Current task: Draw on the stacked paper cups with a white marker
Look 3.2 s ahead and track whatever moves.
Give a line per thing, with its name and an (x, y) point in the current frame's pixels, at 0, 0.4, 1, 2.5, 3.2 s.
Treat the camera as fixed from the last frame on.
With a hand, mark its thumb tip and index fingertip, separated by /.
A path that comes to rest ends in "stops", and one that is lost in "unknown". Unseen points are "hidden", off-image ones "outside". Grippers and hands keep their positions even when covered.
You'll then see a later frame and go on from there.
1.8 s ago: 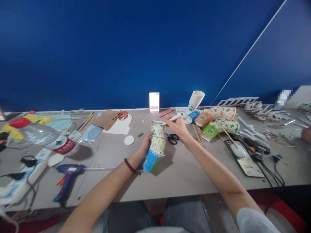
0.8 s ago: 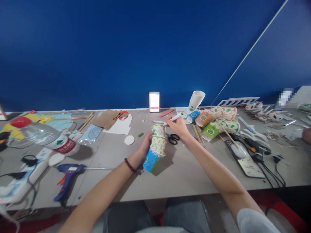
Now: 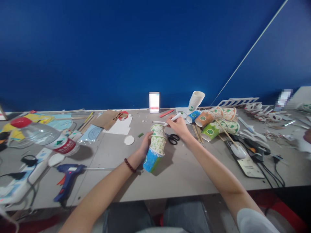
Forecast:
stack of blue and leaf-patterned paper cups: (155, 149) (154, 148) (155, 146) (159, 144) (152, 134)
white marker: (173, 118) (173, 118) (171, 120) (174, 118) (182, 113)
left hand: (155, 132)/(164, 134) (152, 132)/(162, 134) (152, 130)/(159, 130) (158, 128)/(162, 128) (154, 118)/(160, 119)
right hand: (167, 122)/(167, 123) (166, 119)/(166, 120) (162, 121)/(164, 121) (165, 121)/(167, 123) (171, 114)/(171, 115)

